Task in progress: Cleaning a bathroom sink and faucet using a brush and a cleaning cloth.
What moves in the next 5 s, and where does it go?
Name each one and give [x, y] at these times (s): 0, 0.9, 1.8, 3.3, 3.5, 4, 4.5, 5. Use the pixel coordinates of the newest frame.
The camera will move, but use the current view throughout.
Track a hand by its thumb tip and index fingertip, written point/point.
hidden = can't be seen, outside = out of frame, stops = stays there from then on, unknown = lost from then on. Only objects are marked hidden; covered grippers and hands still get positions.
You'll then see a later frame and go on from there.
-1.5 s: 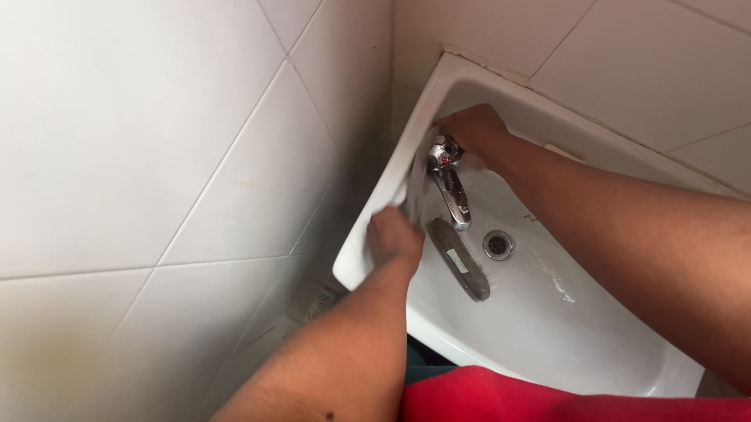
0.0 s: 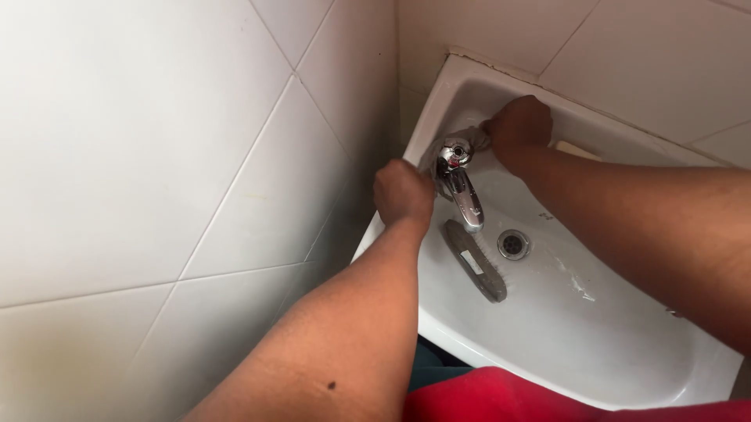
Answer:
grey cleaning cloth: [452, 141] [431, 186] [431, 168] [433, 182] [423, 179] [423, 165] [426, 163] [424, 169]
left hand: [423, 181]/[418, 184] [436, 238]/[423, 230] [429, 190]/[424, 191] [418, 211]/[412, 208] [414, 222]/[408, 221] [411, 174]/[409, 178] [423, 178]/[411, 180] [403, 207]/[412, 192]
right hand: [481, 127]/[498, 127] [461, 140]/[457, 135] [488, 178]/[481, 177] [471, 104]/[463, 107] [455, 125]/[452, 130] [447, 126]/[444, 132] [452, 129]/[465, 129] [445, 135]/[444, 126]

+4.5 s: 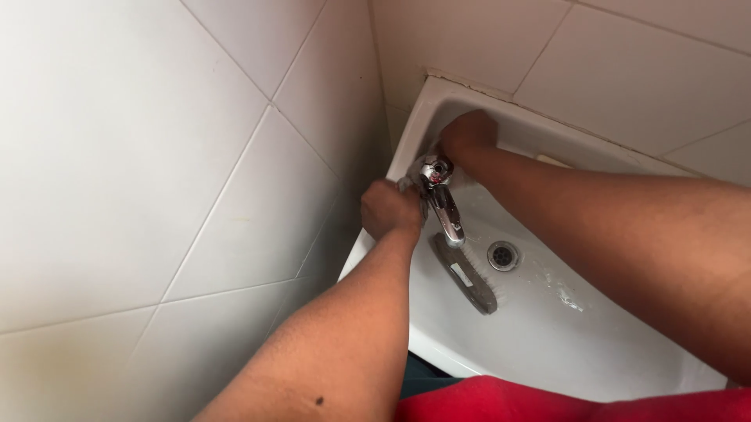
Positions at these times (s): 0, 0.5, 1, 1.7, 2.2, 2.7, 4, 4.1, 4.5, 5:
grey cleaning cloth: [415, 176] [414, 182] [420, 174] [414, 179] [432, 153] [409, 194] [399, 184] [397, 188] [388, 214] [380, 259]
left hand: [412, 191]/[401, 193] [395, 220]/[404, 205] [413, 184]/[402, 186] [408, 195]/[398, 199] [405, 180]/[401, 181] [408, 229]/[392, 231] [374, 227]/[372, 221] [373, 229]/[372, 222] [366, 238]/[371, 222] [362, 238]/[368, 223]
right hand: [439, 142]/[452, 142] [432, 149]/[431, 139] [449, 137]/[444, 142] [438, 172]/[432, 157] [460, 170]/[463, 154] [450, 146]/[446, 145] [385, 199]/[415, 171] [387, 206]/[414, 172] [382, 236]/[398, 202] [383, 265]/[389, 241]

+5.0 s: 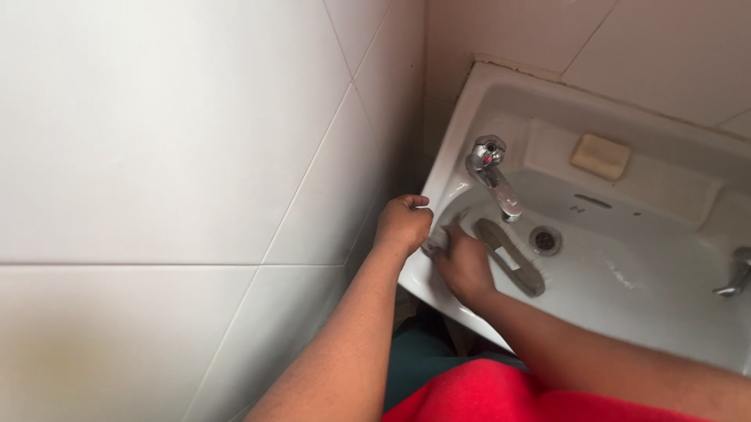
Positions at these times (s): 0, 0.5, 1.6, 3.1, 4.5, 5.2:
grey cleaning cloth: [438, 240] [459, 178] [540, 223] hidden [512, 247] [449, 250]
left hand: [425, 217]/[427, 204] [426, 224]/[428, 207] [474, 228]/[478, 202] [533, 237]/[538, 192] [499, 236]/[494, 217] [431, 234]/[427, 209]
right hand: [441, 246]/[446, 222] [451, 194]/[459, 169] [556, 187]/[547, 184] [464, 156]/[498, 135] [532, 223]/[537, 234] [447, 257]/[442, 244]

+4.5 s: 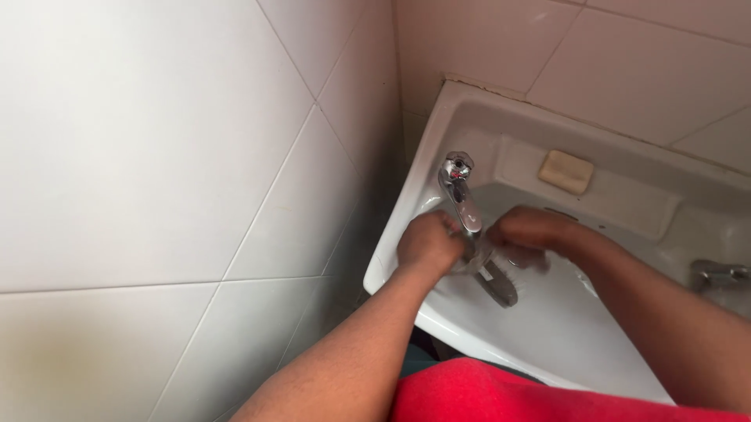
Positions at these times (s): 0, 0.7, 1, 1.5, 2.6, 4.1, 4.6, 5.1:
grey cleaning cloth: [474, 256] [414, 259] [406, 189] [433, 272] hidden hidden hidden hidden
left hand: [458, 246]/[455, 227] [395, 244]/[393, 219] [393, 234]/[396, 222] [393, 250]/[393, 213] [391, 248]/[391, 224] [399, 248]/[392, 225] stops
right hand: [494, 232]/[500, 243] [413, 266]/[409, 253] [411, 215]/[401, 189] [424, 252]/[424, 250] [420, 217]/[420, 224] [419, 220]/[419, 229] [423, 222]/[421, 224] [425, 222]/[423, 221]

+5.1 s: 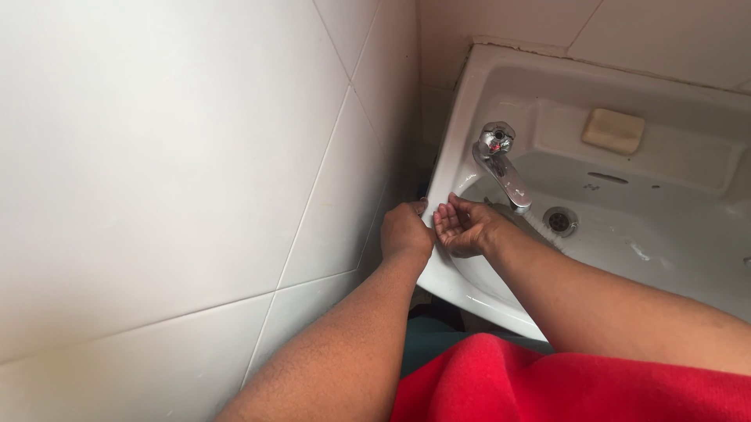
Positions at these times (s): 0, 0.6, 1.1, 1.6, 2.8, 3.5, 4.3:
right hand: [452, 200]/[450, 200] [449, 198]/[447, 202] [450, 201]/[448, 202] [443, 211]/[452, 201] [459, 175]/[459, 175] [454, 186]/[452, 189] [459, 182]/[459, 182]

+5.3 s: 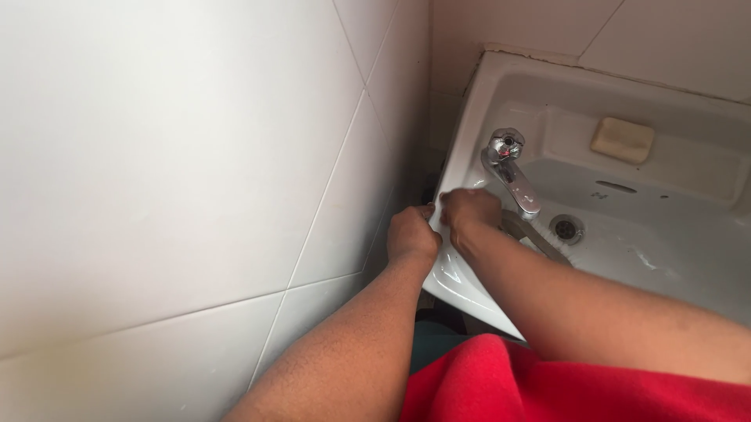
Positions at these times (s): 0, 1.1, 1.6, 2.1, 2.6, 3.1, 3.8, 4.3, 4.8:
right hand: [447, 196]/[452, 199] [454, 195]/[463, 198] [461, 187]/[466, 190] [460, 178]/[463, 181] [458, 193]/[459, 196] [456, 190]/[459, 193] [456, 186]/[457, 189] [459, 186]/[457, 187] [460, 184]/[462, 184]

